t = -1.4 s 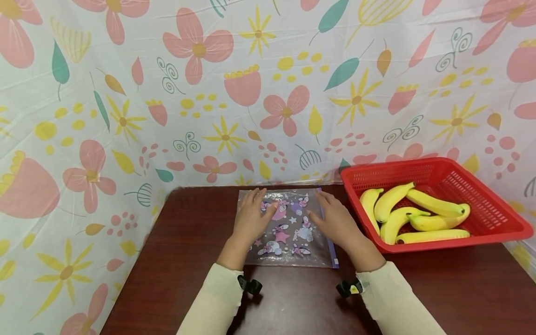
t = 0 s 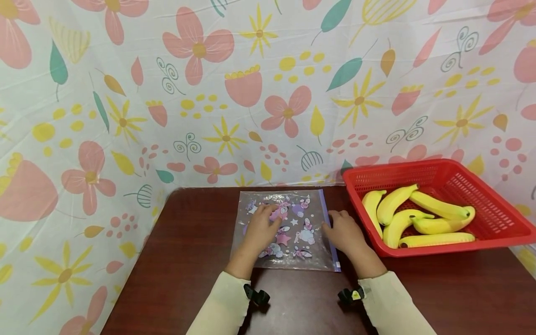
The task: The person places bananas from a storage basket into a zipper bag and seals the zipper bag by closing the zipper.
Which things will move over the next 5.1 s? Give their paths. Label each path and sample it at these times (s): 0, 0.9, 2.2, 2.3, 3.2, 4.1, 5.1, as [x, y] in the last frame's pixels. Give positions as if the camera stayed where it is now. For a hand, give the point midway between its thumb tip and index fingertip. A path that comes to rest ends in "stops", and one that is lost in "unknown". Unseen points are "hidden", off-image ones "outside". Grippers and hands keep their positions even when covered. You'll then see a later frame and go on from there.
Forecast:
clear printed zipper bag: [284, 230] [282, 229] [271, 230] [271, 230] [262, 229] [260, 223] [262, 223]
left hand: [288, 212] [300, 222] [313, 228] [313, 227] [305, 225] [297, 217] [283, 204]
right hand: [335, 219] [331, 218] [316, 217] [316, 217] [310, 218] [312, 220] [320, 223]

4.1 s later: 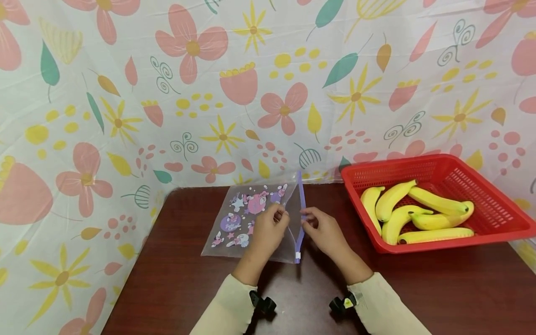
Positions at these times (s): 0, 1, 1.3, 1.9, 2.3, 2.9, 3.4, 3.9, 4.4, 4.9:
left hand: [295, 215] [281, 203] stops
right hand: [310, 218] [319, 221] [319, 221] [317, 218] [315, 216] [317, 209] [326, 207] [345, 200] [367, 197] [388, 200]

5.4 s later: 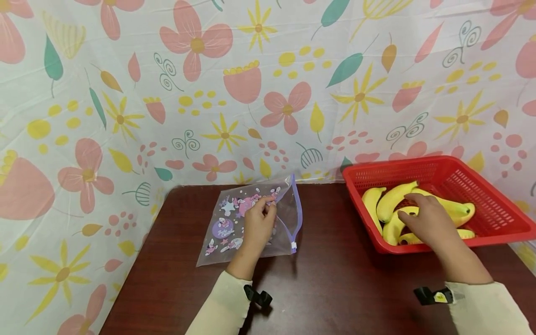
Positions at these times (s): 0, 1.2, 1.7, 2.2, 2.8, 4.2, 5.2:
yellow banana: [454, 221] [454, 221] [443, 221] [433, 222] [425, 214] [419, 198] [410, 185]
right hand: [411, 206] [427, 223] unknown

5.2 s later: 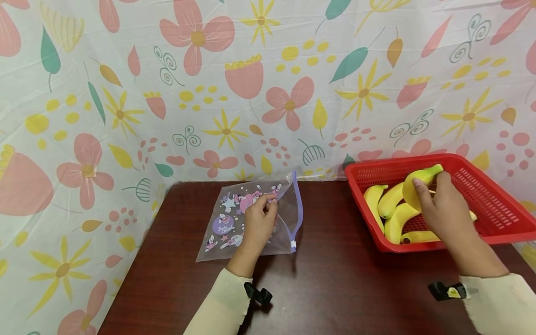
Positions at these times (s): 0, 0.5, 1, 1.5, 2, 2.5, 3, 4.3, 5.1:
yellow banana: [415, 184] [412, 180] [407, 179] [389, 181] [364, 184] [343, 189] [321, 194] [303, 207] [301, 212]
left hand: [285, 199] [285, 199] [285, 199] [285, 199] [286, 199] [289, 201] [292, 201] [294, 206] [294, 206]
right hand: [430, 181] [428, 178] [423, 172] [406, 175] [382, 181] [364, 183] [346, 187] [323, 200] [325, 201]

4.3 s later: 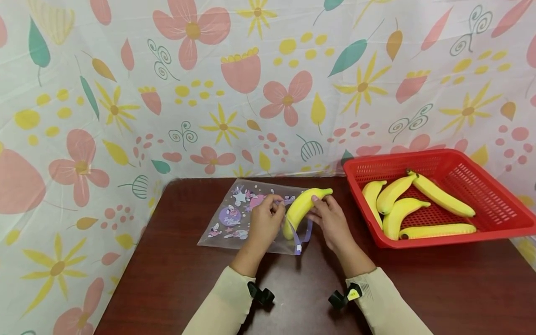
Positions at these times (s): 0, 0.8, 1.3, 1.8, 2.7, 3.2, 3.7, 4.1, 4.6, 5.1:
yellow banana: [301, 204] [300, 209] [292, 212] [284, 218] [280, 227] stops
right hand: [322, 196] [323, 198] [315, 205] [308, 211] [302, 223] [297, 222] [301, 218] [307, 213] [319, 210] [336, 201]

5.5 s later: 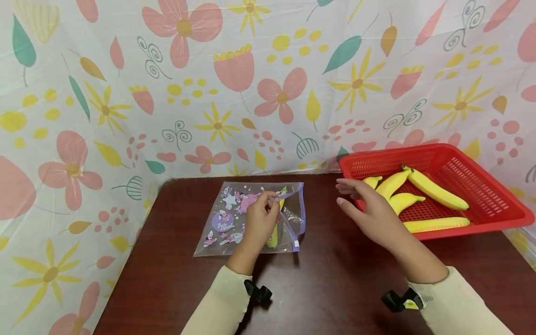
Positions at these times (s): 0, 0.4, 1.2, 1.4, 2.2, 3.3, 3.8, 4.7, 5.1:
right hand: [345, 192] [355, 187] [372, 187] [374, 186] [385, 190] [384, 203] [388, 203] [396, 199] [396, 201]

